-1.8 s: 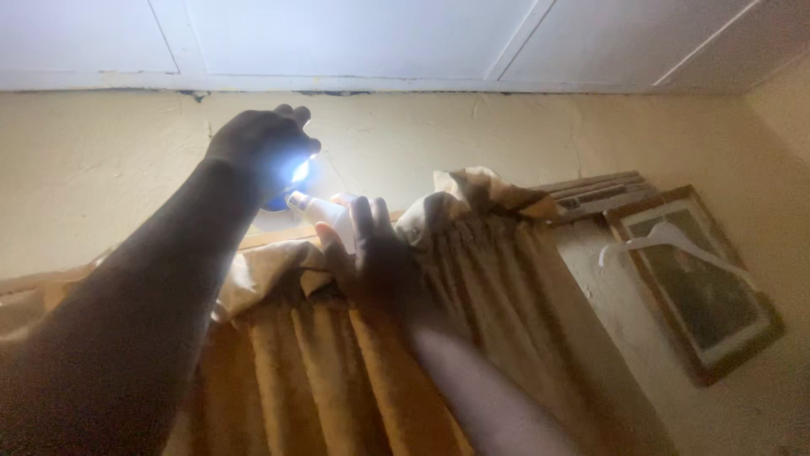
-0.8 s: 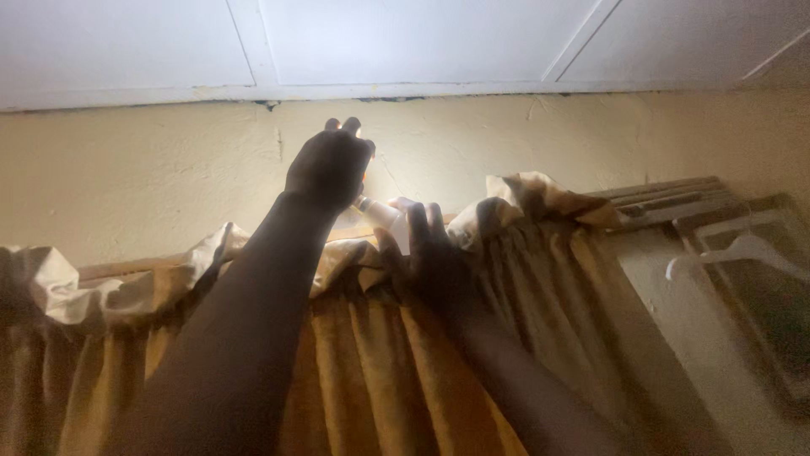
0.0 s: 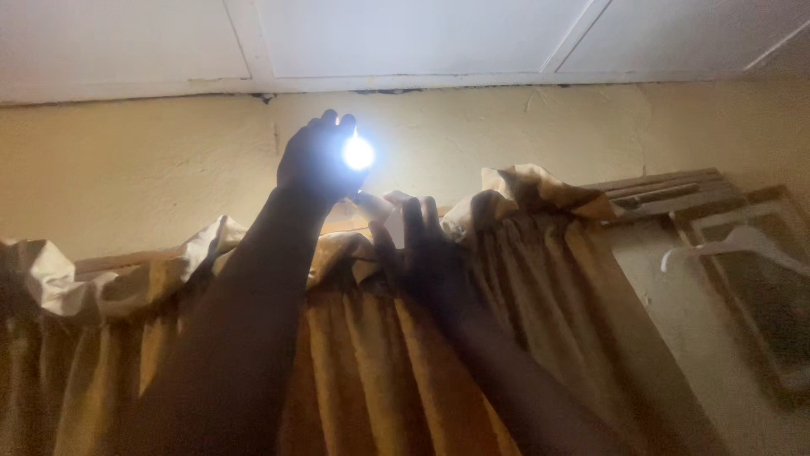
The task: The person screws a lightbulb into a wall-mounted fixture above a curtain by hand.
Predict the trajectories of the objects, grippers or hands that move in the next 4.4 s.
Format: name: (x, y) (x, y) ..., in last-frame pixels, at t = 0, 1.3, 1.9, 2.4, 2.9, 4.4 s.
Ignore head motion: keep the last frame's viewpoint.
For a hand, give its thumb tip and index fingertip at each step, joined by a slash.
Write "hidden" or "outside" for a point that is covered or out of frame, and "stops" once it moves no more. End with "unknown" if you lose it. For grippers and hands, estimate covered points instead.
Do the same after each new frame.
left hand: (363, 159)/(348, 134) (364, 155)/(337, 174) (356, 161)/(343, 99) (353, 159)/(342, 154) (357, 159)/(344, 144) (363, 186)/(355, 165)

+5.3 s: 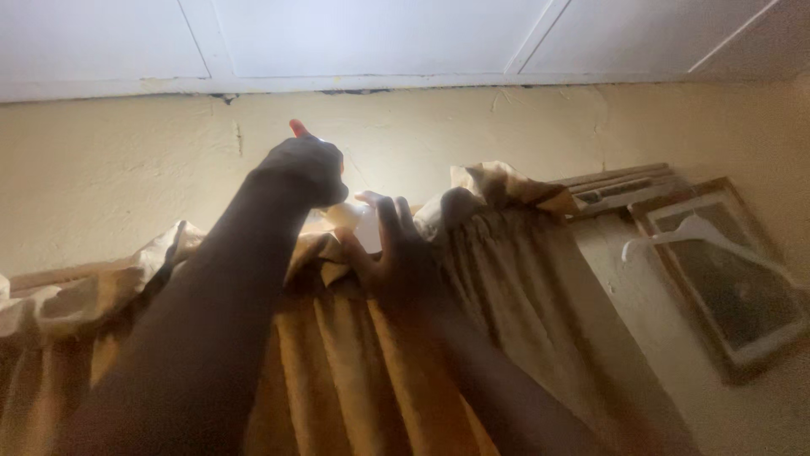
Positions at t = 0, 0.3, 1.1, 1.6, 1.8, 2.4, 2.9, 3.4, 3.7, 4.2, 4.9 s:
left hand: (333, 191)/(330, 163) (336, 174)/(334, 133) (333, 164)/(329, 147) (332, 165)/(324, 150) (329, 171)/(333, 160) (298, 190)/(290, 131) (299, 174)/(279, 132) (308, 187)/(297, 144) (318, 185)/(300, 147) (292, 177)/(295, 149) (315, 180)/(298, 160)

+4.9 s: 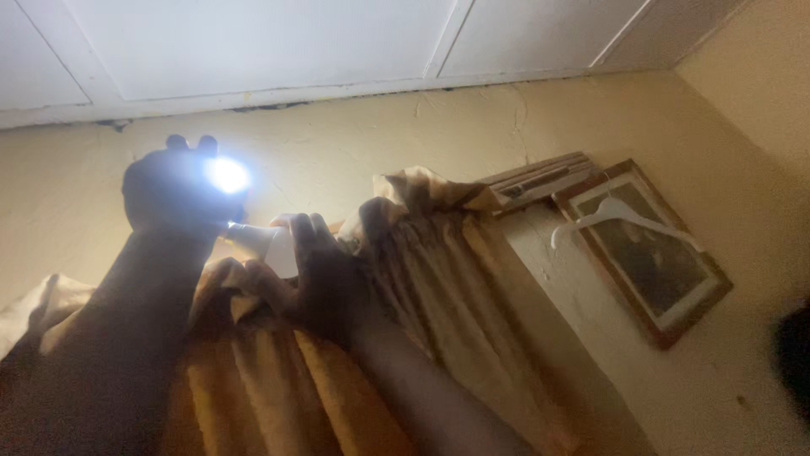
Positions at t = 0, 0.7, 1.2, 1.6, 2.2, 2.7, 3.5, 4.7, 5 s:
unlit white light bulb: (270, 246) (277, 251) (273, 254) (277, 251) (275, 249) (277, 249) (268, 241) (242, 255) (255, 246)
left hand: (228, 199)/(206, 178) (226, 188)/(208, 171) (230, 191)/(242, 184) (245, 194)/(241, 192) (236, 207)/(235, 206) (230, 211)/(229, 210) (196, 210)/(194, 207) (236, 272)/(241, 243) (228, 277)/(244, 247)
right hand: (245, 271)/(278, 228) (251, 269)/(282, 227) (253, 275)/(287, 228) (256, 275)/(286, 231) (247, 275)/(286, 230) (257, 276)/(289, 229) (250, 267)/(289, 237) (235, 225)/(290, 254) (224, 250)/(289, 242)

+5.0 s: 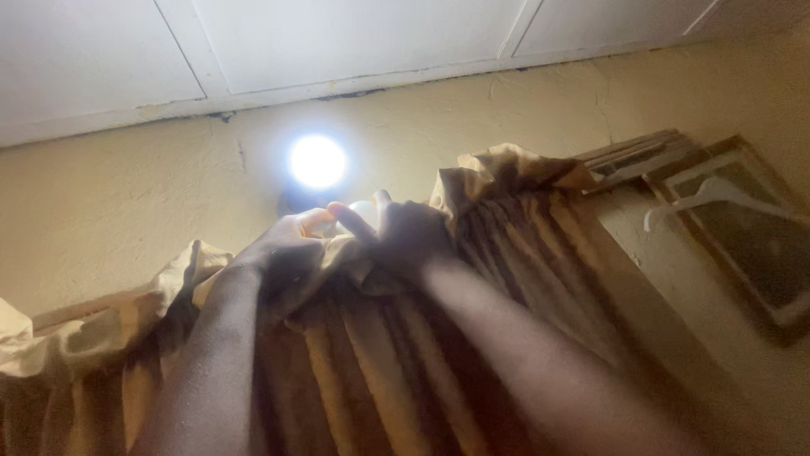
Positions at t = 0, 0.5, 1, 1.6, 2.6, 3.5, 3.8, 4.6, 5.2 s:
unlit white light bulb: (358, 217) (355, 214) (337, 210) (347, 221) hidden hidden (354, 238) stops
left hand: (338, 243)/(346, 219) (350, 234)/(327, 223) (331, 229)/(312, 221) (340, 231)/(327, 224) (335, 229)/(320, 241) (346, 261)/(332, 256) (329, 236)/(325, 248) (325, 237)/(328, 246) (322, 236)/(323, 242)
right hand: (337, 217)/(384, 215) (359, 158)/(409, 168) (320, 167)/(301, 119) (296, 181)/(305, 150) (285, 181)/(318, 148) (313, 174)/(301, 134) (327, 183)/(301, 156) (309, 194)/(277, 143) (294, 165)/(305, 164)

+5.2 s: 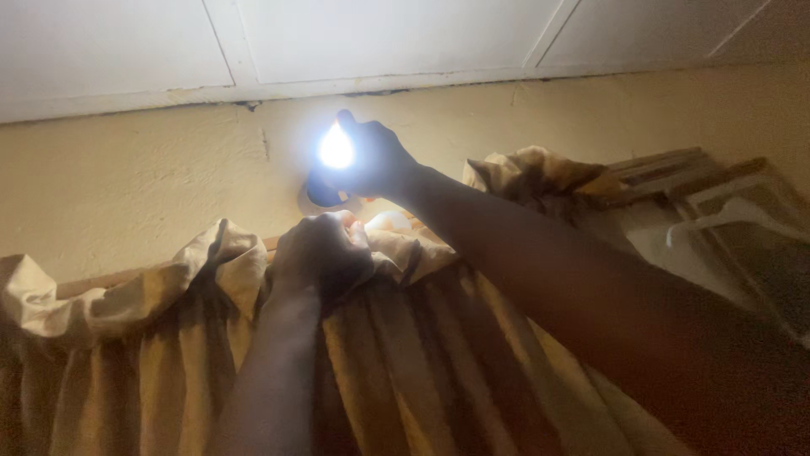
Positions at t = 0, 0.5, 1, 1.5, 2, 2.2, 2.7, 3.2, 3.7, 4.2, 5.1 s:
left hand: (354, 223)/(352, 230) (357, 218)/(355, 231) (376, 213)/(356, 227) (359, 219)/(357, 217) (386, 244)/(354, 226) (377, 233)/(350, 225) (363, 229)/(354, 226) (361, 226)/(356, 222) (362, 222)/(348, 217) (349, 216)/(341, 215) (354, 217)/(345, 220)
right hand: (326, 150)/(334, 151) (351, 193)/(328, 151) (344, 174)/(333, 140) (323, 167)/(342, 138) (354, 188)/(382, 133) (349, 185)/(373, 124) (346, 171)/(354, 141) (347, 170)/(335, 145) (346, 179)/(335, 140) (385, 188)/(393, 197) (394, 208)/(402, 222)

